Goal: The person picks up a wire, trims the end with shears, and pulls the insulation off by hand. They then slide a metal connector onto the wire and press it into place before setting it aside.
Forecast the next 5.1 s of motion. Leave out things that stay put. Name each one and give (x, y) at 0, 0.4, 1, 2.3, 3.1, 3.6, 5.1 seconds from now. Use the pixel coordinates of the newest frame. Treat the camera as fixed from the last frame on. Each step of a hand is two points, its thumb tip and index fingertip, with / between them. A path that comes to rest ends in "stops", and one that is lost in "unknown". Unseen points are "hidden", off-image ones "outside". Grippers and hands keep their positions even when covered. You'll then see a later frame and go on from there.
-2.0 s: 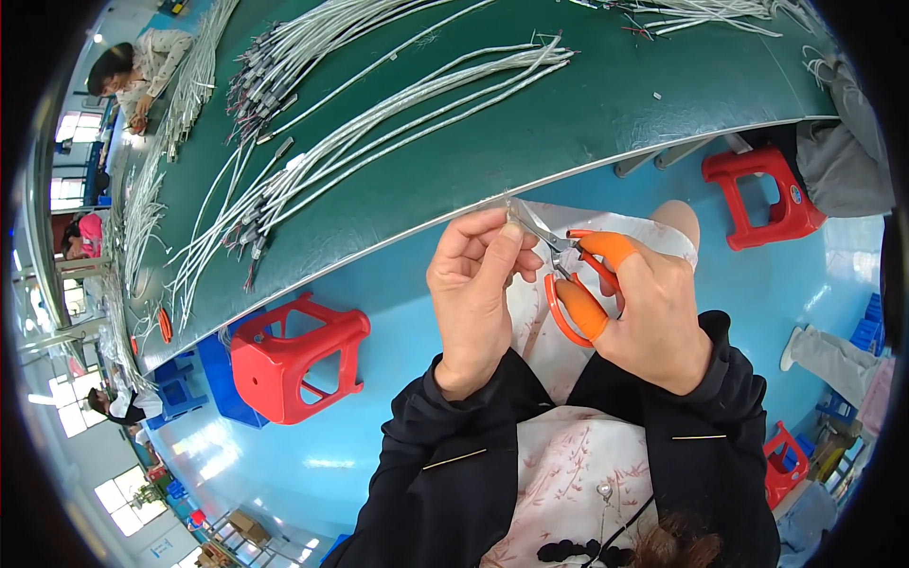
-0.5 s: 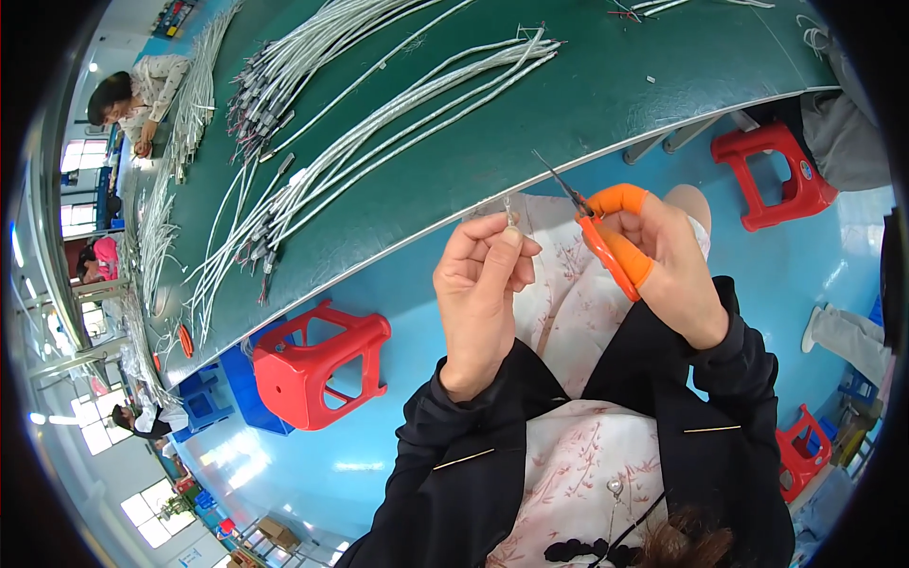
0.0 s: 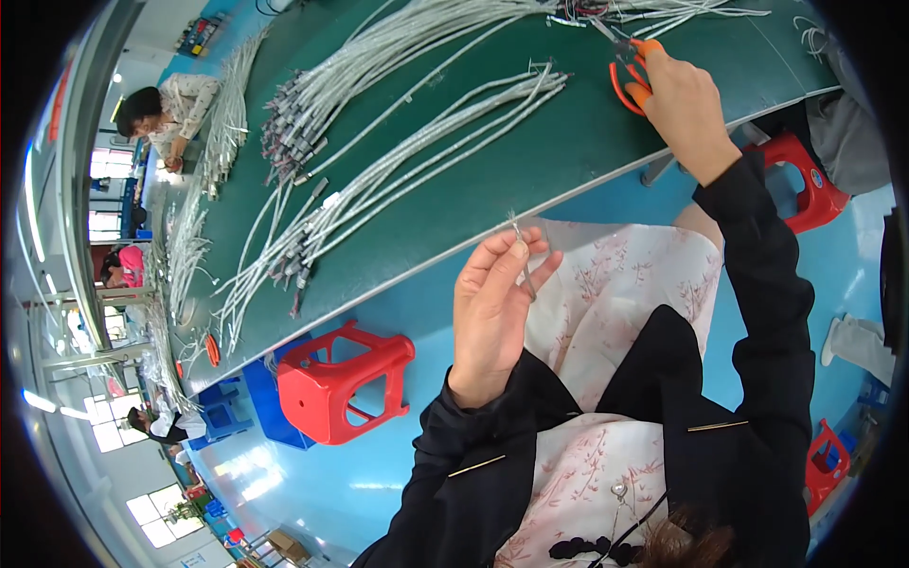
grey-white wire: (524, 258) (514, 217) (521, 256) (539, 276) (533, 277) (542, 265) (562, 297)
left hand: (517, 248)/(525, 238) (503, 227)/(510, 215) (496, 248)/(498, 232) (507, 253)/(514, 247) (500, 254)/(514, 266) (506, 251)/(520, 246) (541, 260)/(543, 259)
right hand: (644, 81)/(650, 59) (548, 231)/(535, 222) (538, 264)/(529, 254) (557, 275)/(540, 274) (568, 280)/(556, 268) (564, 276)/(549, 270) (561, 246)/(552, 241)

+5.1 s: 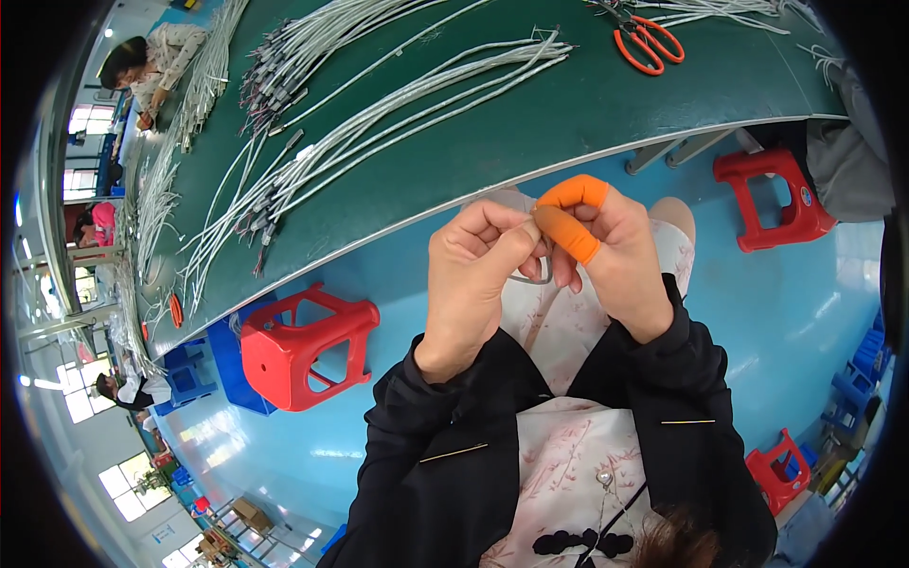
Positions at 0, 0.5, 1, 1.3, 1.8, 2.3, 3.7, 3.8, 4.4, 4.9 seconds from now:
grey-white wire: (547, 270) (537, 249) (547, 273) (536, 271) (521, 243) (509, 263) (518, 282) (519, 283) (521, 261) (521, 263)
left hand: (528, 227)/(531, 226) (514, 218)/(516, 219) (515, 224)/(520, 217) (511, 230)/(517, 219) (507, 247)/(516, 230) (501, 252)/(503, 251) (502, 253)/(508, 245) (502, 255)/(506, 244) (506, 256)/(509, 246) (501, 255)/(513, 250)
right hand: (551, 214)/(542, 208) (553, 213)/(535, 215) (545, 238)/(535, 234) (540, 252)/(534, 234) (545, 254)/(548, 236) (545, 269)/(538, 255) (549, 255)/(530, 253) (550, 254)/(530, 252) (543, 267)/(530, 256) (545, 261)/(541, 247)

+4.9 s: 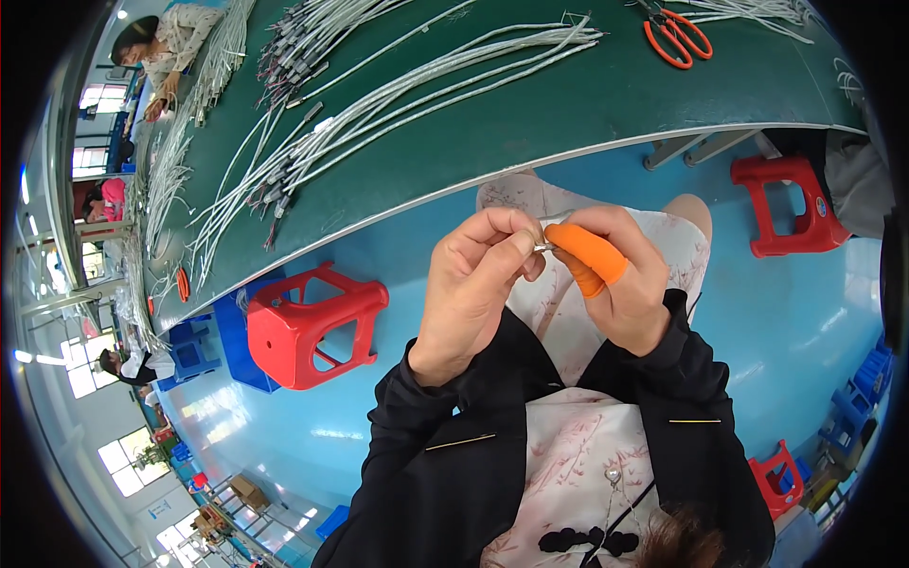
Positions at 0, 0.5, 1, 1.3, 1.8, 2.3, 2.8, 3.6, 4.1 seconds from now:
grey-white wire: (544, 246) (543, 251) (547, 234) (561, 245) (552, 232) (561, 261) (551, 231) (536, 238) (550, 240)
left hand: (525, 237)/(537, 232) (519, 242)/(528, 228) (537, 247)/(537, 229) (547, 256)/(547, 242) (548, 253)/(542, 231) (544, 252)/(546, 236) (538, 248)/(536, 227) (547, 262)/(543, 227) (531, 256)/(528, 245)

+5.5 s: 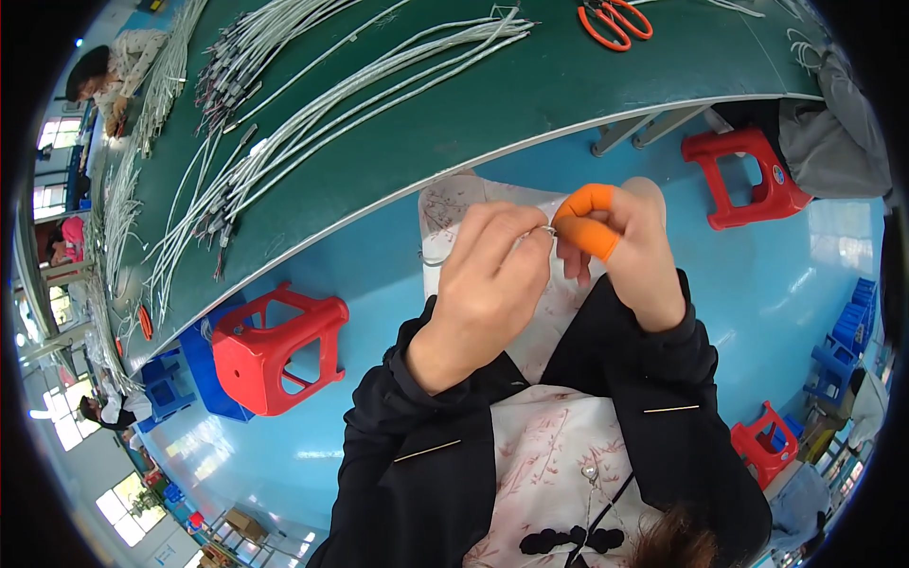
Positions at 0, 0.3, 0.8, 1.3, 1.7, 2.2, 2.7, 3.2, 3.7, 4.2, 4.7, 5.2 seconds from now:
grey-white wire: (548, 230) (546, 225) (545, 224) (548, 224) (550, 229) (529, 226) (521, 236) (536, 224) (547, 231) (544, 236) (514, 225) (495, 247)
left hand: (531, 241)/(544, 232) (533, 247)/(536, 237) (538, 237)/(543, 228) (541, 240)/(547, 229) (536, 244)/(545, 231) (514, 231)/(525, 229) (506, 220)/(518, 225) (528, 242)/(527, 231) (536, 242)/(542, 237) (537, 254)/(541, 243) (504, 228)/(510, 222) (502, 243)/(496, 209)
right hand: (570, 220)/(565, 220) (576, 203)/(558, 221) (567, 211)/(542, 215) (576, 202)/(544, 206) (575, 200)/(541, 213) (560, 192)/(541, 216) (551, 200)/(539, 206) (569, 199)/(545, 206) (575, 210)/(539, 216) (557, 204)/(543, 206) (530, 239)/(515, 219) (527, 245)/(523, 233)

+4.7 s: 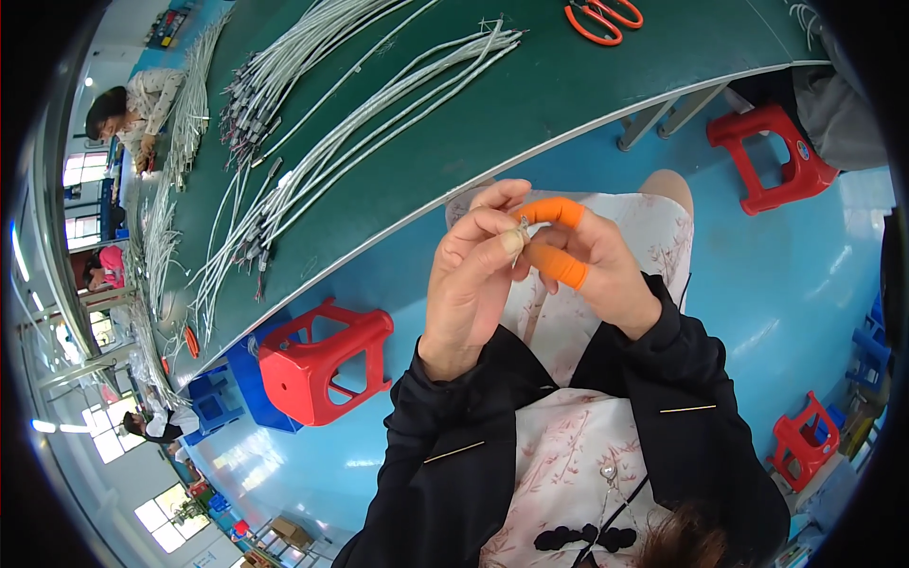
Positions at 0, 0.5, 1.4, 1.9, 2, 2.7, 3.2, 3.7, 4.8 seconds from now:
grey-white wire: (521, 236) (507, 257) (535, 247) (517, 244) (516, 248) (510, 246) (512, 247) (548, 238) (558, 235)
left hand: (511, 240)/(517, 234) (510, 254)/(501, 223) (525, 266)/(527, 259) (509, 269)/(506, 230) (513, 273)/(510, 235) (503, 257)/(503, 244) (500, 259)/(506, 249) (540, 256)/(543, 244) (544, 254)/(549, 239)
right hand: (537, 248)/(523, 230) (537, 254)/(533, 242) (551, 245)/(545, 231) (545, 247)/(547, 229) (542, 250)/(543, 233) (535, 250)/(533, 231) (531, 252)/(531, 206) (565, 237)/(544, 180) (585, 217)/(541, 199)

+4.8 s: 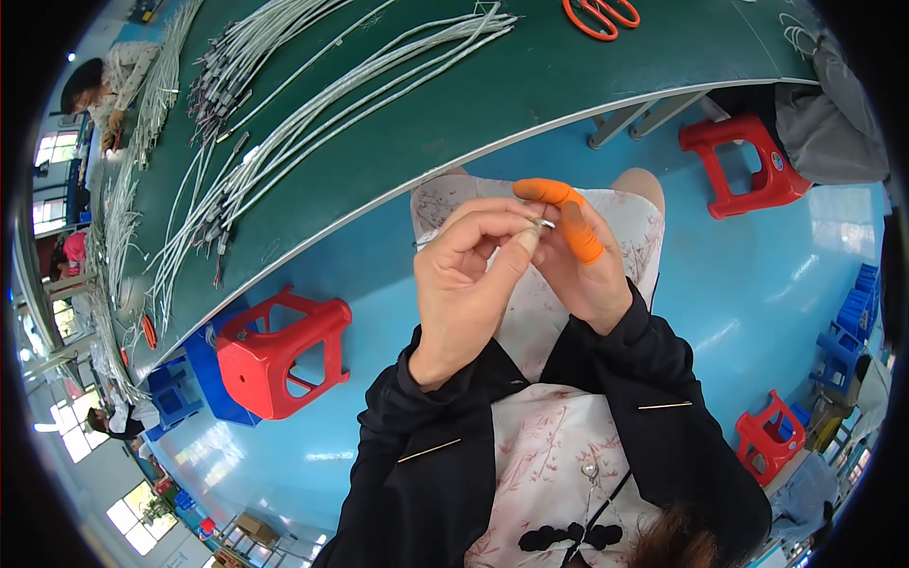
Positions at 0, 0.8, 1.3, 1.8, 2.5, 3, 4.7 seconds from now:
grey-white wire: (543, 223) (545, 223) (536, 226) (523, 226) (545, 225) (545, 243) (545, 230)
left hand: (527, 242)/(533, 227) (541, 245)/(545, 235) (530, 243)/(531, 231) (509, 232)/(521, 228) (531, 237)/(539, 228) (530, 249)/(540, 247) (528, 239)/(541, 236)
right hand: (571, 206)/(525, 185) (584, 197)/(508, 190) (558, 219)/(504, 196) (556, 208)/(518, 187) (564, 207)/(517, 189) (553, 208)/(497, 203) (557, 192)/(507, 196)

